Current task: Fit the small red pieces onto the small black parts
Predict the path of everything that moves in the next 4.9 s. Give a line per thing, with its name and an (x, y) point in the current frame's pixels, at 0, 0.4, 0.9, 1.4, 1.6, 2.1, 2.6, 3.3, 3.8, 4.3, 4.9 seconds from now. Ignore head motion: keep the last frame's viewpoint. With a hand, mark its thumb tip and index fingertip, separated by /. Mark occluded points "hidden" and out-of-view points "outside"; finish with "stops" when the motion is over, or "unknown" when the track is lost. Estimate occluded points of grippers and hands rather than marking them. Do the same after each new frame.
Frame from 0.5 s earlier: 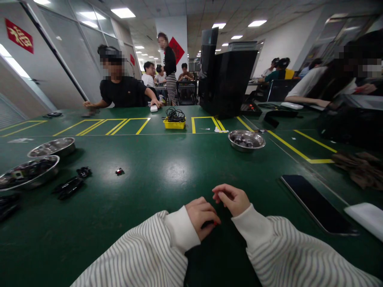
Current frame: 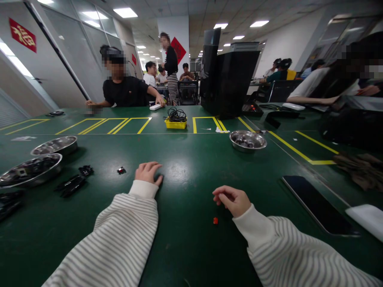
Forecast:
small red piece: (215, 221) (215, 221) (215, 221) (216, 221) (215, 220) (208, 209) stops
small black part with white label: (121, 171) (123, 171) (168, 182) (197, 216) (198, 217) (197, 214) (199, 211) stops
left hand: (163, 177)/(163, 167) (128, 171)/(121, 167) (168, 182)/(169, 178) (198, 221)/(197, 215) (199, 223)/(198, 213) (200, 217)/(200, 212) (199, 213)/(202, 208) stops
right hand: (219, 195)/(214, 196) (218, 196)/(212, 198) (217, 198)/(211, 200) (218, 237)/(213, 219) (215, 228)/(213, 218) (208, 214)/(206, 206) (207, 216)/(205, 210) (205, 212)/(206, 210) (204, 217)/(205, 212) (207, 214)/(204, 209) (207, 215)/(203, 210)

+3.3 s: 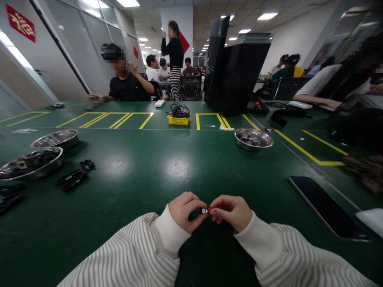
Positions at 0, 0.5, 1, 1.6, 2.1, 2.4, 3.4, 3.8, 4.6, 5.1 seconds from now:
small red piece: (210, 210) (210, 210) (211, 208) (210, 210) (209, 210) (210, 210) (209, 211) (207, 208) (209, 210) (201, 201)
small black part with white label: (205, 210) (204, 210) (203, 210) (203, 210) (204, 211) (203, 210) (203, 211) (202, 208) (204, 212) (196, 202)
left hand: (205, 212)/(206, 207) (205, 212)/(206, 207) (205, 212)/(206, 206) (205, 213)/(206, 206) (206, 213)/(206, 206) (206, 213)/(206, 206) (206, 214)/(207, 207) (204, 211)/(205, 203) (206, 216)/(209, 205) (197, 204)/(201, 198)
right hand: (209, 212)/(210, 210) (209, 217)/(210, 211) (211, 214)/(208, 208) (212, 214)/(207, 210) (210, 215)/(208, 210) (210, 214)/(209, 210) (211, 214)/(207, 210) (213, 213)/(205, 210) (211, 213)/(209, 211) (213, 205)/(212, 205)

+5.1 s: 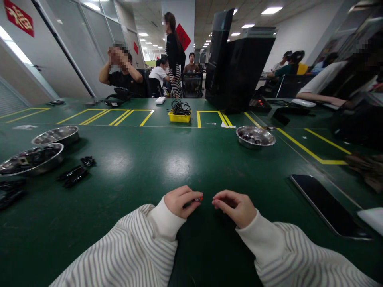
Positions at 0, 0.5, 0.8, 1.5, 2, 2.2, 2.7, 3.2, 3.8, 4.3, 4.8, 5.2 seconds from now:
small red piece: (202, 198) (165, 181) (148, 174) (118, 161) (148, 175) (163, 183) (211, 206) (219, 209) stops
small black part with white label: (198, 199) hidden hidden hidden (113, 164) (105, 164) (105, 164) (105, 164) (113, 165) (135, 175) (167, 190) (205, 207)
left hand: (198, 201)/(202, 195) (135, 161)/(135, 158) (118, 160)/(116, 158) (109, 162)/(104, 159) (121, 160)/(118, 159) (136, 163)/(135, 162) (211, 209)/(211, 208) (211, 202)/(206, 197) (117, 165)/(111, 159) (167, 181)/(171, 171) (199, 209)/(208, 196) (199, 208)/(203, 203)
right hand: (214, 202)/(213, 202) (218, 198)/(215, 197) (218, 198)/(214, 199) (218, 199)/(214, 200) (217, 199)/(213, 200) (218, 199)/(214, 200) (225, 187)/(222, 187) (225, 188)/(221, 188) (225, 189)/(221, 190) (224, 190)/(220, 191) (221, 198)/(217, 195) (219, 214)/(217, 206)

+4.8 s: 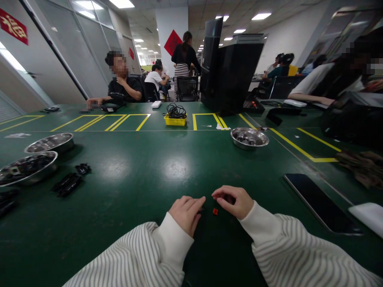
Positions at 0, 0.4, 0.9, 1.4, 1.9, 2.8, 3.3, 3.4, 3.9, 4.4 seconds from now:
small red piece: (215, 211) (214, 210) (211, 211) (212, 212) (210, 213) (210, 210) (208, 212) (208, 212) (207, 214) (207, 216)
small black part with white label: (162, 194) (200, 210) (201, 211) (202, 213) (203, 214) (201, 211) (202, 212) (201, 212) (201, 214) (201, 215)
left hand: (196, 213)/(204, 199) (196, 211)/(200, 206) (196, 214)/(201, 209) (200, 216)/(204, 212) (200, 217)/(205, 213) (199, 215)/(204, 211) (201, 216)/(204, 212) (201, 216)/(204, 211) (203, 218)/(205, 213) (204, 218)/(205, 214)
right hand: (217, 200)/(213, 197) (216, 216)/(213, 209) (214, 217)/(207, 209) (212, 217)/(211, 206) (211, 218)/(214, 207) (213, 214)/(209, 210) (212, 214)/(209, 212) (212, 214)/(208, 211) (213, 216)/(209, 217) (212, 218)/(209, 217)

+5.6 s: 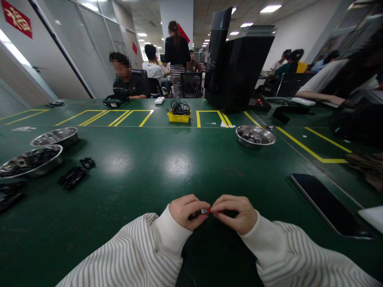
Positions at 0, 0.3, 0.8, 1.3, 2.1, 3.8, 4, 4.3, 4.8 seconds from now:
small red piece: (209, 210) (179, 180) hidden hidden (110, 166) hidden hidden hidden hidden
small black part with white label: (204, 211) (175, 181) (110, 162) (109, 164) hidden (196, 202) stops
left hand: (205, 212)/(209, 207) (177, 182)/(177, 178) (116, 159)/(114, 161) (115, 163)/(111, 163) unknown
right hand: (216, 213)/(210, 214) (221, 201)/(214, 200) (222, 198)/(214, 198) (220, 199)/(213, 200) stops

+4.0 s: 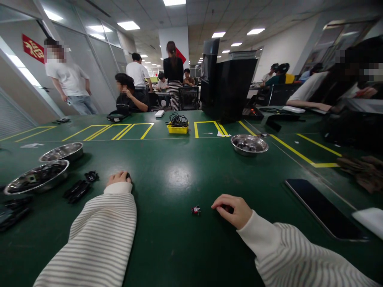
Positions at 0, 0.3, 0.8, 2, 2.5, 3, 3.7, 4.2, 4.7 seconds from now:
small black part with white label: (196, 210) (196, 210) (196, 210) (197, 211) (197, 211) (205, 214) (205, 214) (205, 214) (202, 212)
right hand: (218, 207)/(213, 210) (218, 207)/(212, 210) (217, 208)/(211, 210) (212, 216)/(209, 208) stops

